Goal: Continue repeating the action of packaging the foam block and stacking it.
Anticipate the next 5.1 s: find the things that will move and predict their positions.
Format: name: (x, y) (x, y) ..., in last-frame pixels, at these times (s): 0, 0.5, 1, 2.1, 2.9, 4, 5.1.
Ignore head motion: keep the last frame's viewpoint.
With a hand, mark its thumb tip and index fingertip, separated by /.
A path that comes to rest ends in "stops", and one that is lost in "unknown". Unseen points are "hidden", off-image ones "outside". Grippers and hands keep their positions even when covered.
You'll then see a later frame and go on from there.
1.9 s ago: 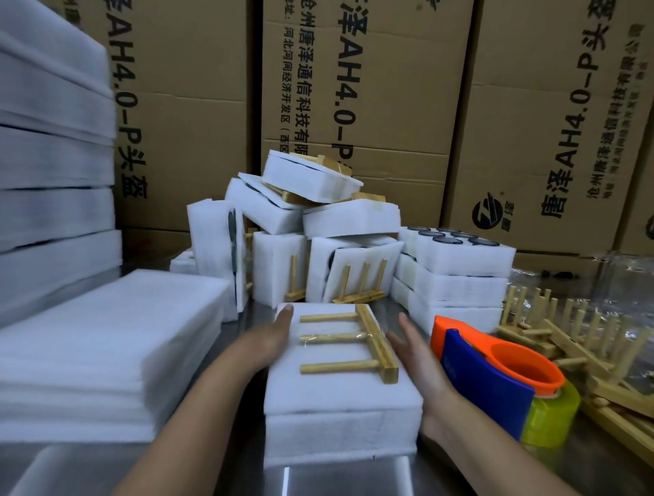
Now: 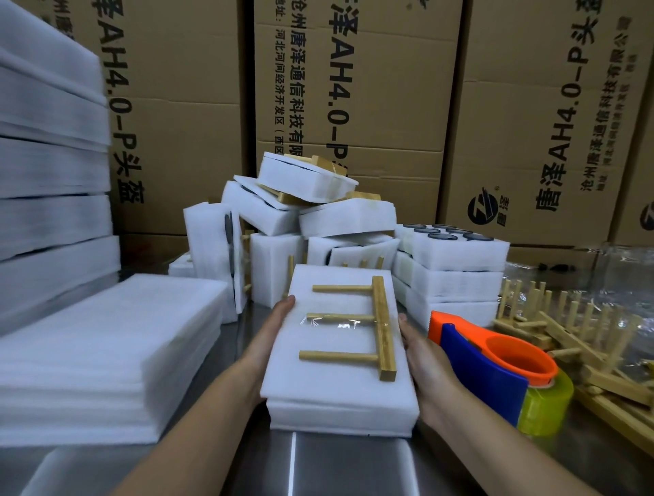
taped foam package with wooden rack: (341, 348) (338, 353) (323, 335) (315, 93) (315, 145) stops
foam block holding six dark cups: (455, 248) (455, 248) (455, 248) (455, 248) (455, 248) (455, 231) (334, 360)
left hand: (297, 295)/(317, 305) (304, 310)/(318, 315) (284, 301)/(311, 305) (330, 349)/(337, 345) (336, 348)/(341, 350) (329, 342)/(336, 345) (299, 328)/(296, 318)

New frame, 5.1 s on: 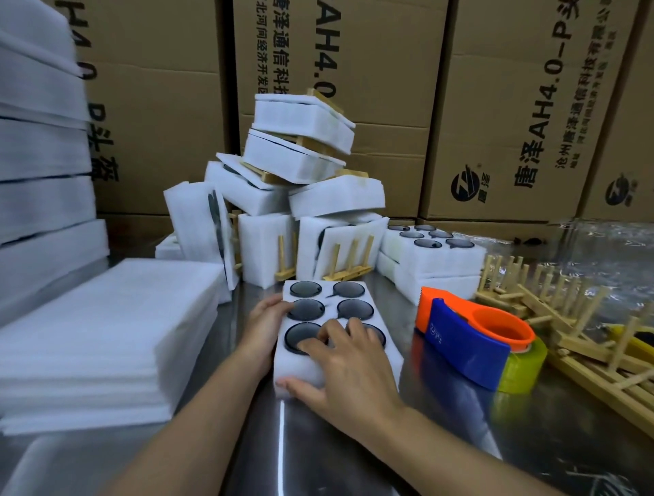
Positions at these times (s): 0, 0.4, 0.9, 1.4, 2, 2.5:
foam block holding six dark cups: (335, 335) (340, 347) (339, 347) (339, 347) (341, 349) (362, 375)
thin white foam sheet: (107, 312) (107, 312) (107, 312) (107, 312) (104, 312) (285, 285)
left hand: (297, 307)/(293, 297) (300, 310)/(284, 288) (298, 317)/(293, 288) (297, 307)/(290, 285) (194, 285)/(179, 278) (336, 301)/(344, 259)
right hand: (277, 383)/(304, 360) (343, 298)/(322, 286) (310, 313)/(316, 291) (298, 325)/(312, 296) (300, 322)/(312, 294) (338, 270)/(326, 279)

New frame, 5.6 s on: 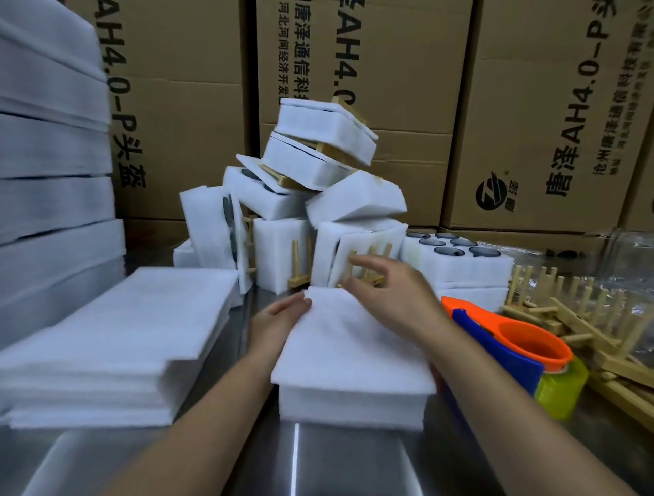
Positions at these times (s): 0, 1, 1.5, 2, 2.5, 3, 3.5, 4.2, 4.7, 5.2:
three-peg wooden rack: hidden hidden hidden hidden hidden hidden hidden (590, 323) (563, 275) (529, 305)
left hand: (310, 300)/(307, 295) (308, 314)/(326, 293) (311, 315)/(315, 292) (316, 312)/(313, 286) (332, 300)/(350, 263) (367, 315)/(370, 292) (368, 316)/(372, 295) (369, 318)/(372, 298) stops
right hand: (338, 273)/(342, 252) (386, 324)/(380, 308) (389, 329)/(377, 318) (392, 311)/(388, 299) (368, 309)/(383, 294) (367, 312)/(378, 303) (573, 304)/(570, 295) (558, 320)/(571, 337) (576, 274)/(571, 271) (562, 276)/(561, 261)

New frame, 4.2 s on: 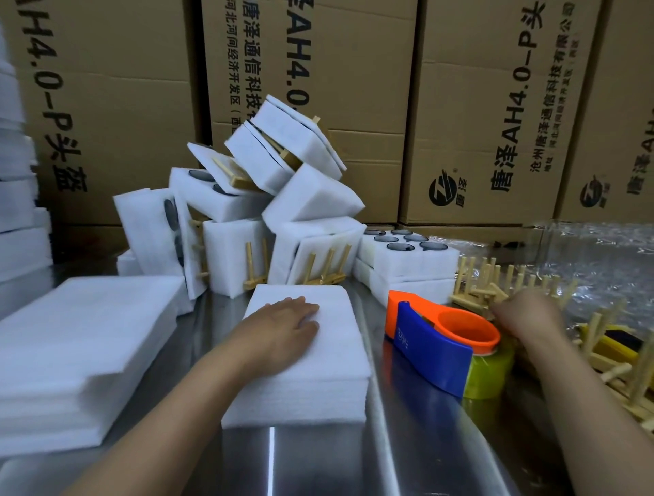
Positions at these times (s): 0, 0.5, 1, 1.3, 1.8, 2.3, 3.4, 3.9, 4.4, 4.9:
thin white foam sheet: (302, 335) (301, 336) (299, 336) (299, 337) (299, 338) (299, 335) (291, 329) (284, 329) stops
three-peg wooden rack: (516, 307) (490, 264) (462, 294) (462, 294) (469, 299) (470, 301) (325, 286) (353, 297) (315, 317) (327, 317)
left hand: (315, 316)/(320, 296) (317, 316)/(322, 296) (318, 315)/(323, 297) (318, 316)/(321, 296) (318, 316)/(320, 297) (318, 316)/(320, 295) (316, 320)/(317, 317) (304, 317)/(298, 314) (264, 293)/(269, 271) (264, 303)/(260, 289)
right hand: (493, 306)/(503, 320) (502, 263)/(500, 260) (491, 265)/(491, 251) (488, 277)/(486, 262) (472, 300)/(469, 308) (465, 291)/(460, 306) (334, 307)/(321, 309) (359, 325)/(333, 276) (338, 338)/(314, 346) (352, 308)/(349, 288)

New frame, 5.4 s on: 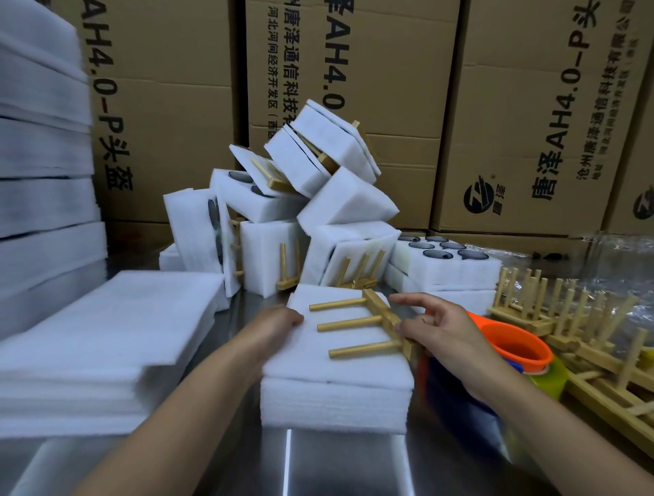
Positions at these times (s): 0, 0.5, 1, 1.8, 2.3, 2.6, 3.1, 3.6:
foam block holding six dark cups: (335, 397) (357, 402) (364, 405) stops
thin white foam sheet: (337, 336) (356, 340) (359, 343) (362, 340) (358, 348) stops
blue and orange tape dispenser: (508, 358) (508, 358) (508, 358) (491, 359) (491, 302) (474, 242) (442, 282) (433, 282)
left hand: (298, 318)/(306, 322) (312, 326)/(325, 318) (317, 321)/(328, 321) (324, 315)/(324, 317) (306, 283)/(287, 265) (334, 261)/(331, 234) (343, 249)/(360, 262) (335, 265)/(349, 274)
right hand: (391, 320)/(384, 296) (394, 302)/(378, 306) (390, 315)/(384, 295) (453, 354)/(489, 327) (482, 296)/(479, 287) (529, 250)/(540, 244) (513, 290)/(522, 281) (519, 338)/(482, 252)

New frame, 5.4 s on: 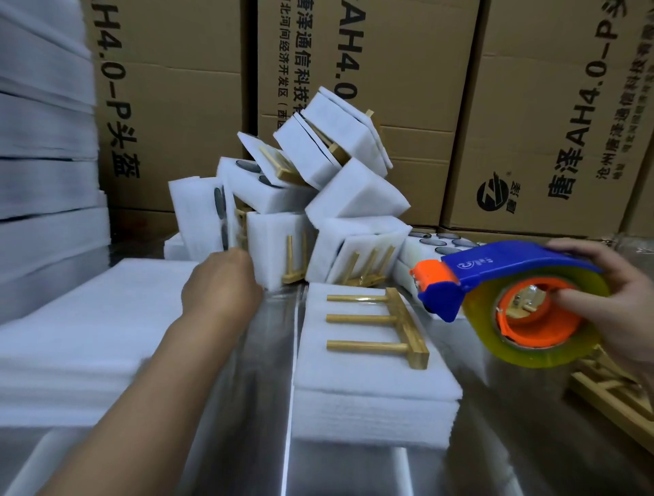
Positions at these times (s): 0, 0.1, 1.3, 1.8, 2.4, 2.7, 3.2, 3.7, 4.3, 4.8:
foam block holding six dark cups: (373, 407) (373, 407) (373, 407) (378, 403) (390, 393) (309, 384) (303, 396) stops
thin white foam sheet: (369, 343) (369, 343) (369, 343) (375, 339) (388, 330) (313, 325) (311, 337) stops
three-peg wooden rack: (381, 321) (381, 321) (381, 321) (387, 319) (390, 312) (325, 307) (320, 312) stops
blue and orange tape dispenser: (516, 299) (515, 306) (498, 329) (501, 339) (494, 338) (433, 335) (427, 330) (465, 307) (463, 336) (441, 329)
left hand: (245, 288)/(241, 291) (242, 316)/(245, 305) (286, 305)/(278, 319) (340, 300)/(344, 335) (356, 320)/(361, 327) (288, 309)/(279, 324) (305, 271)/(263, 266) (323, 299)/(288, 284) (323, 301)/(288, 284) (330, 302)/(290, 283)
right hand: (547, 303)/(551, 243) (542, 307)/(544, 255) (521, 323)/(521, 286) (523, 333)/(522, 304) (514, 334)/(516, 306) (456, 333)/(458, 302) (449, 331)/(449, 267) (491, 311)/(493, 248) (482, 327)/(443, 301) (451, 310)/(409, 293)

